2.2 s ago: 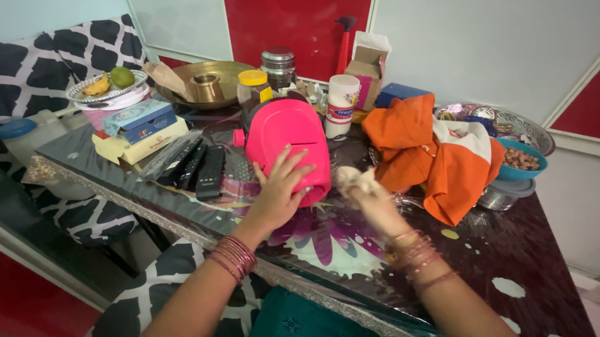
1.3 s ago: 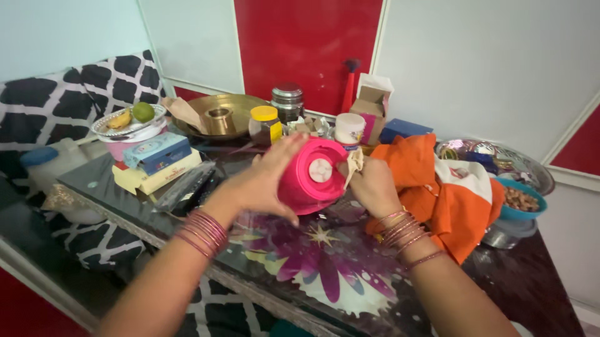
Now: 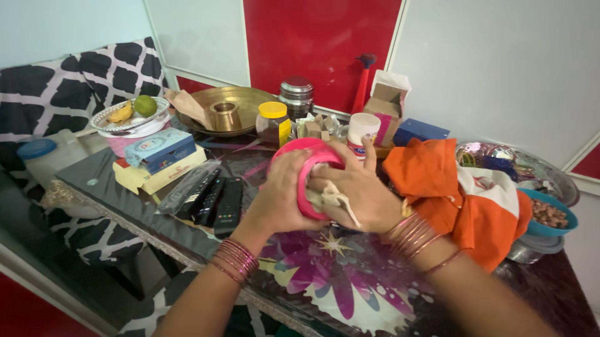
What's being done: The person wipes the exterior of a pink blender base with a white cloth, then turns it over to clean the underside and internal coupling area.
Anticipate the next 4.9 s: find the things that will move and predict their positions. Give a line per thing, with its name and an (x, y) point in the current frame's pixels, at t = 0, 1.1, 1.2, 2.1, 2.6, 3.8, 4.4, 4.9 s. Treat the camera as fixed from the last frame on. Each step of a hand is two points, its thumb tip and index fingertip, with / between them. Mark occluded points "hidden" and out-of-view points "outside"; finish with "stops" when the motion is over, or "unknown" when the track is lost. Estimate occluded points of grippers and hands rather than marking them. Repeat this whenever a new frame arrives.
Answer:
pink blender base: (305, 176) (308, 175) (310, 176) (317, 176) (324, 178) (316, 179) stops
white wiping cloth: (330, 195) (335, 187) (337, 189) (345, 193) (406, 138) (353, 210) (305, 231) (333, 221)
left hand: (326, 220)/(308, 152) (335, 218)/(321, 151) (332, 223)/(325, 154) (336, 215)/(321, 149) (334, 216)/(318, 150) (338, 222)/(326, 154) (305, 194)/(299, 155) (331, 215)/(305, 151)
right hand: (322, 209)/(311, 191) (324, 212)/(324, 185) (324, 199)/(331, 169) (342, 210)/(352, 187) (416, 134)/(409, 133) (358, 224)/(347, 194) (297, 230)/(315, 175) (341, 224)/(328, 189)

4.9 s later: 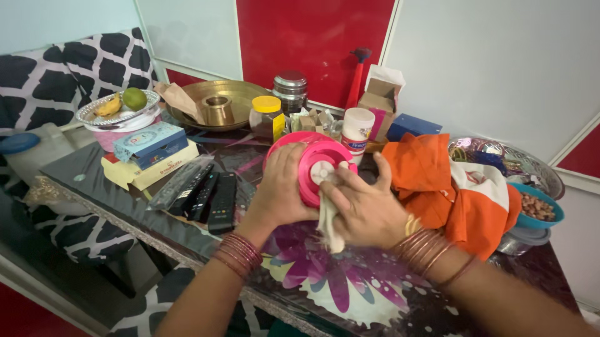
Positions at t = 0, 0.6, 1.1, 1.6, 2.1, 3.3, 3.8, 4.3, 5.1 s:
white wiping cloth: (329, 213) (308, 216) (321, 212) (377, 230) (381, 227) (370, 204) (342, 201) (346, 218) (336, 206)
left hand: (327, 208)/(302, 144) (314, 186)/(304, 150) (323, 191)/(310, 148) (329, 209)/(309, 146) (331, 212)/(312, 149) (332, 215)/(315, 151) (334, 220)/(324, 154) (333, 224)/(328, 155) (329, 218)/(321, 152)
right hand: (337, 217)/(325, 182) (315, 220)/(321, 164) (325, 226)/(323, 184) (384, 224)/(380, 206) (400, 228)/(394, 193) (382, 184)/(384, 191) (334, 181)/(345, 177) (332, 185)/(340, 181) (328, 179)/(338, 173)

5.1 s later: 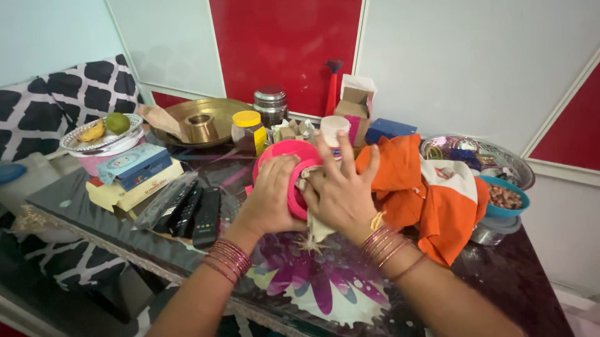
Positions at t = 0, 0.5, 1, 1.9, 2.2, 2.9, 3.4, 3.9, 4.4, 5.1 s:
pink blender base: (291, 178) (299, 180) (295, 176) (292, 177) (295, 177) (299, 178) stops
white wiping cloth: (316, 211) (336, 225) (312, 201) (303, 181) (355, 214) (352, 243) (347, 240) (362, 249) (364, 236) (384, 220)
left hand: (311, 223)/(297, 159) (312, 226)/(319, 170) (303, 220)/(293, 154) (305, 213)/(287, 152) (306, 215)/(287, 151) (309, 215)/(290, 153) (313, 215)/(295, 154) (311, 214)/(290, 152) (312, 214)/(292, 153) (315, 215)/(296, 154)
right hand: (305, 184)/(315, 178) (322, 213)/(320, 207) (298, 195)/(297, 183) (315, 199)/(307, 192) (381, 197)/(367, 195) (377, 243)/(376, 242) (367, 274)/(370, 269) (379, 222)/(370, 216) (386, 223)/(388, 186) (402, 194)/(398, 187)

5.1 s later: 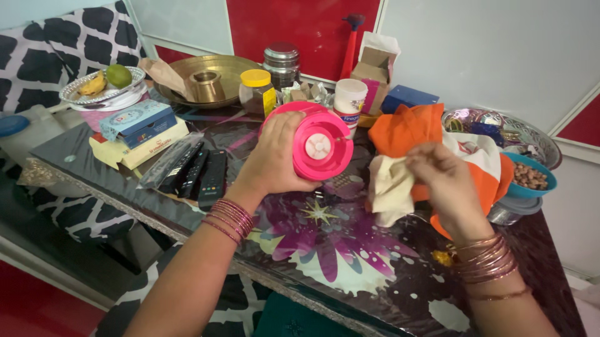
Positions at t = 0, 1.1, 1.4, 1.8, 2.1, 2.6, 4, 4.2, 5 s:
white wiping cloth: (391, 187) (318, 184) (317, 169) (320, 178) (317, 167) (317, 177) (325, 169) (327, 179) (322, 148)
left hand: (319, 180)/(302, 114) (320, 185)/(306, 118) (317, 181)/(304, 111) (316, 185)/(305, 115) (313, 186)/(303, 115) (314, 186)/(303, 116) (317, 182)/(311, 111) (316, 179)/(315, 114) (313, 156)/(305, 111)
right hand: (412, 161)/(408, 154) (316, 147)/(329, 129) (321, 152)/(336, 120) (312, 156)/(320, 121) (313, 159)/(327, 142) (314, 152)/(320, 134) (325, 150)/(317, 134) (322, 153)/(318, 149) (301, 167)/(303, 152)

